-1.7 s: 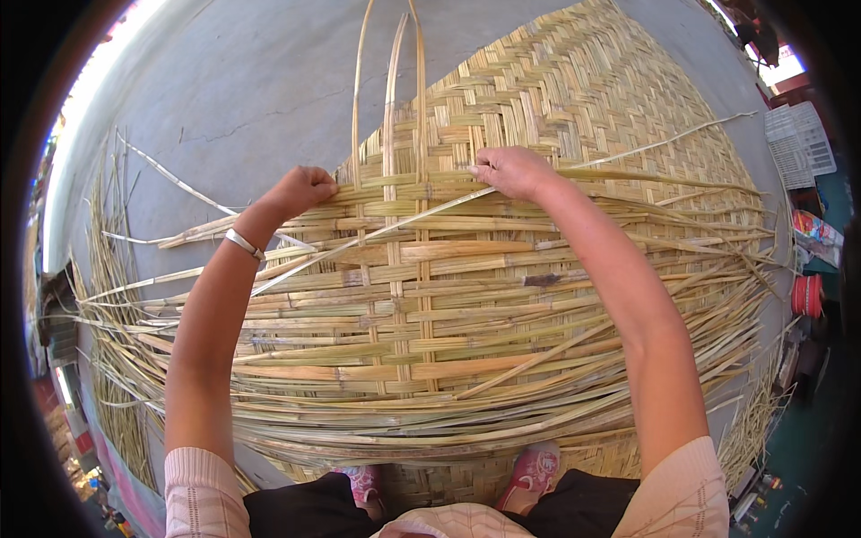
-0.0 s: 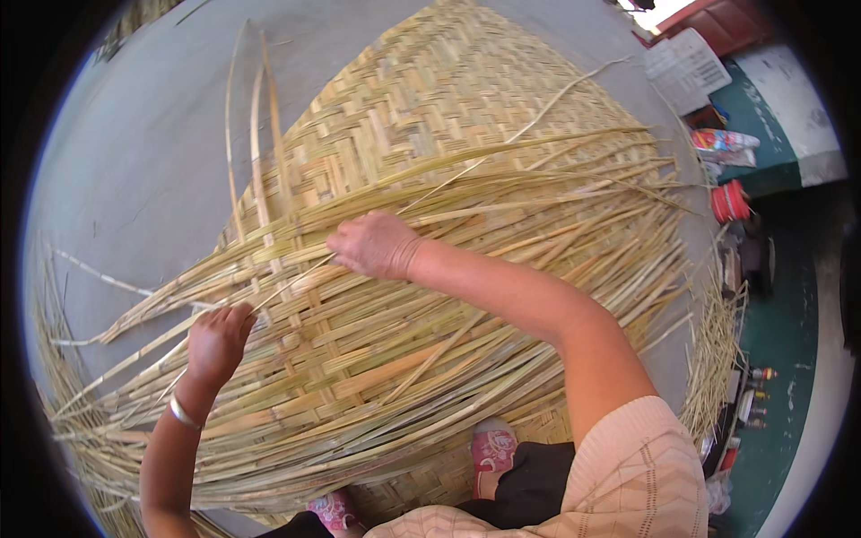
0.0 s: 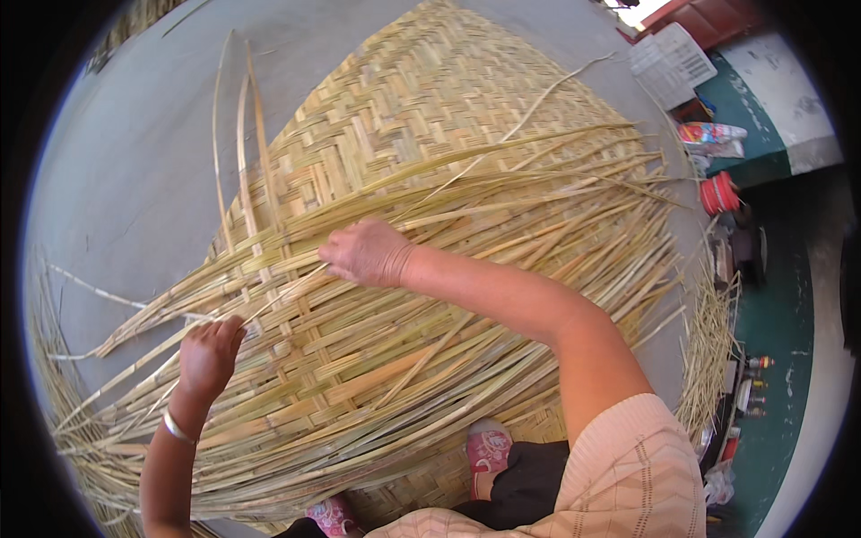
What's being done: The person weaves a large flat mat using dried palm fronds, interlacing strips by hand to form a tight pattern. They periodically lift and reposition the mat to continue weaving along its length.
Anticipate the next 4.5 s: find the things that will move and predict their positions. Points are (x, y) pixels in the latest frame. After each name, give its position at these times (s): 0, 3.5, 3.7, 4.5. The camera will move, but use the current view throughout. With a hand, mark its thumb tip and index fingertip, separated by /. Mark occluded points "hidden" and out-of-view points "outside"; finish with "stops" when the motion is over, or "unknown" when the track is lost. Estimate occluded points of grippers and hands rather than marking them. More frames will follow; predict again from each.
right hand: (335, 271)/(335, 258) (564, 200)/(559, 187) (510, 180)/(503, 167) (372, 337)/(348, 328)

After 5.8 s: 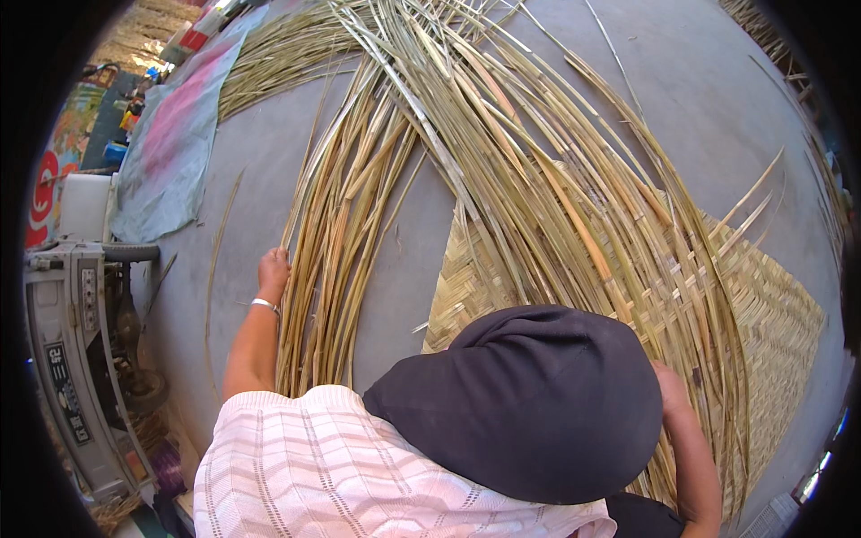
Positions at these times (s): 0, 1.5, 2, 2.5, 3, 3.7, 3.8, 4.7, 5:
long yellowish palm strip: (287, 235) (650, 238) (776, 389) (699, 347) (302, 45) hidden hidden hidden hidden
wide golden palm strip: hidden hidden hidden hidden hidden (340, 301) (337, 301) (693, 184) (689, 247)
left hand: (284, 248)/(286, 256) (708, 370)/(697, 368) (710, 371)/(688, 383) (660, 301)/(642, 305) (291, 59)/(287, 55) (344, 318)/(338, 312) (345, 316)/(340, 313) (768, 355)/(745, 348) (698, 475)/(697, 456)
right hand: (639, 378)/(639, 367) (716, 238)/(672, 230) (822, 342)/(819, 334) (750, 405)/(746, 400) (695, 341)/(682, 340) (620, 356)/(612, 358) (623, 353)/(615, 356) (748, 264)/(698, 260) (763, 270)/(725, 264)

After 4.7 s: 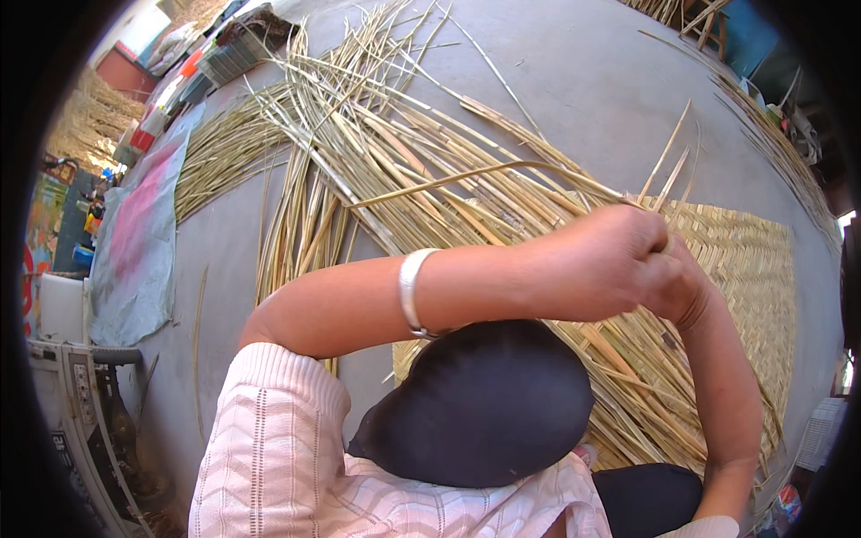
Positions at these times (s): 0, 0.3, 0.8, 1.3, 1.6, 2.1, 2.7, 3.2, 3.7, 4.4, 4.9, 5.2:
wide golden palm strip: (538, 167) (569, 219) (808, 390) (712, 431) (694, 361) (674, 341) (645, 359) (644, 355) (640, 358) (645, 354) (642, 353) (669, 367)
left hand: (675, 267)/(655, 276) (683, 414)/(674, 399) (714, 377)/(698, 371) (657, 376)/(643, 366) (637, 341)/(620, 342) (620, 332)/(607, 333) (601, 346)/(599, 336) (613, 336)/(602, 337) (604, 342)/(596, 344) (583, 342)/(575, 332) (547, 325)/(538, 315) (535, 325)/(525, 316)
right hand: (632, 207)/(588, 228) (646, 204)/(617, 219) unknown

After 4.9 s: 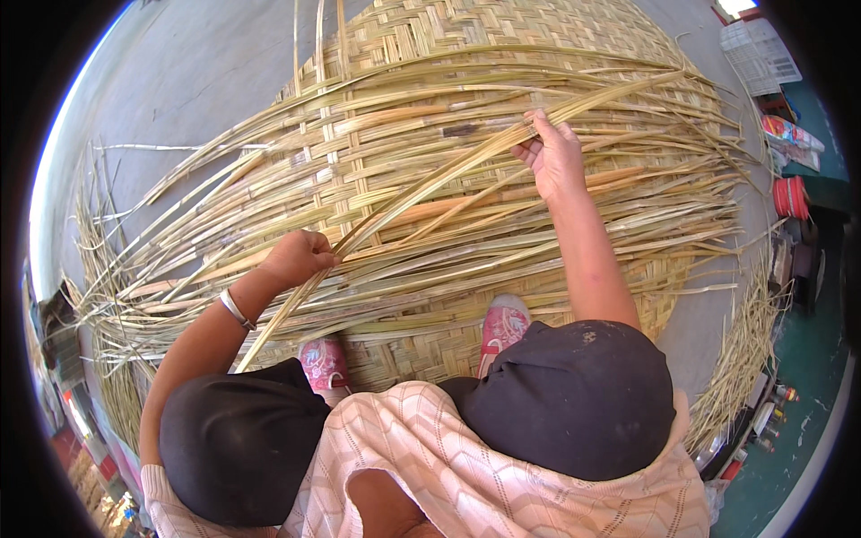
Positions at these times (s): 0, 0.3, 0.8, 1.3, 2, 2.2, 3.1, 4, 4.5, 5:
wide golden palm strip: (437, 179) (493, 151) (496, 126) (346, 70) (363, 53) (361, 52) (345, 61) (340, 68) (338, 77) (346, 69)
left hand: (335, 265)/(323, 264) (321, 282)/(311, 283) (262, 277)/(260, 280) (259, 126)/(269, 116) (320, 69)/(316, 62) (327, 61)/(325, 68) (301, 69)/(304, 66) (305, 77)/(292, 86) (303, 91)/(287, 99) (324, 103)/(320, 89)
right hand: (537, 114)/(531, 119) (558, 103)/(550, 108) (559, 88)/(549, 96) (388, 87)/(387, 69) (361, 56)/(359, 62) (359, 57)/(357, 65) (361, 64)/(376, 69) (360, 64)/(378, 61) (357, 72)/(372, 69) (364, 70)/(389, 68)

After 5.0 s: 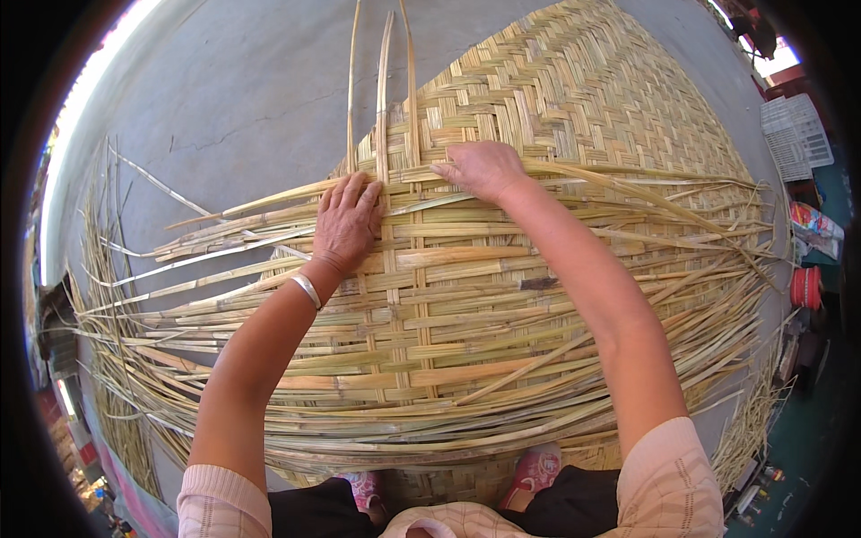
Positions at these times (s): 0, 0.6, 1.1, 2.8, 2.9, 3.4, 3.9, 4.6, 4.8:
thin pale palm strip: (428, 203) (428, 203) (454, 199) (439, 103) (424, 113) (392, 124) (398, 147) (412, 146) (418, 142)
left hand: (381, 205)/(376, 183) (379, 208)/(376, 184) (379, 218)/(383, 205) (345, 77)/(360, 88) (357, 77)/(374, 82) (314, 107)/(312, 107) (304, 149)/(310, 162) (315, 153)/(309, 160) (320, 149)/(312, 156)
right hand: (434, 169)/(461, 168) (445, 176)/(465, 180) (495, 236)/(498, 219) (430, 129)/(436, 110) (423, 124)/(421, 105) (429, 122)/(437, 127) (433, 146)/(430, 146) (446, 151)/(443, 150) (453, 151)/(449, 149)

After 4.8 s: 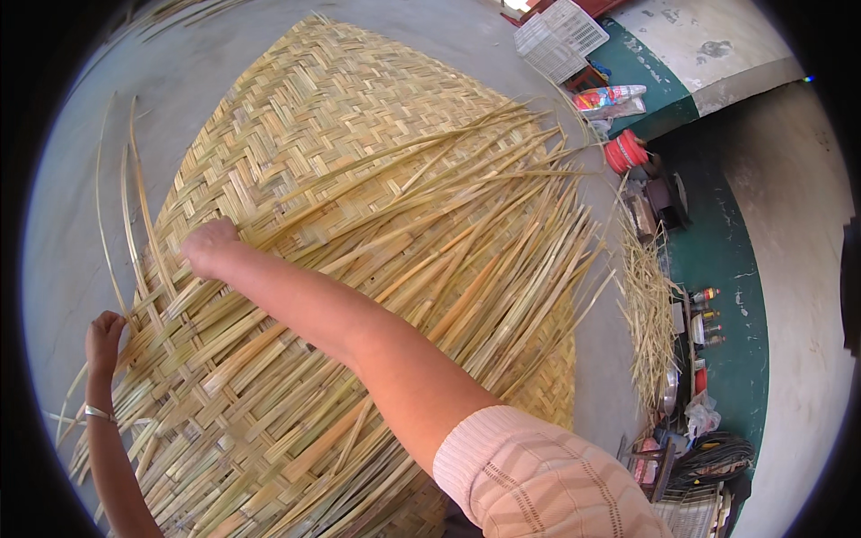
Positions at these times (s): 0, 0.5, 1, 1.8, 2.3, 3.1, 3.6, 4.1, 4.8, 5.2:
thin pale palm strip: (171, 274) (165, 284) (157, 305) (165, 308) (165, 308) (165, 308) hidden hidden hidden hidden
broad whitish palm strip: hidden hidden hidden hidden hidden hidden (410, 431) (410, 431) (451, 396) (467, 381)
left hand: (118, 318)/(117, 327) (129, 314)/(125, 324) (135, 332)/(130, 343) (185, 324)/(159, 314) (191, 320)/(158, 310) (187, 325)/(161, 305) (308, 510)/(298, 500) (341, 518)/(337, 514) (319, 508)/(300, 525) (314, 505)/(295, 521)
right hand: (204, 262)/(203, 260) (240, 226)/(250, 222) (199, 268)/(206, 267) (177, 272)/(174, 257) (165, 274)/(167, 274) (259, 329)/(256, 315) (429, 442)/(420, 439) (439, 437)/(434, 441) (457, 404)/(449, 408) (460, 395)/(449, 394)

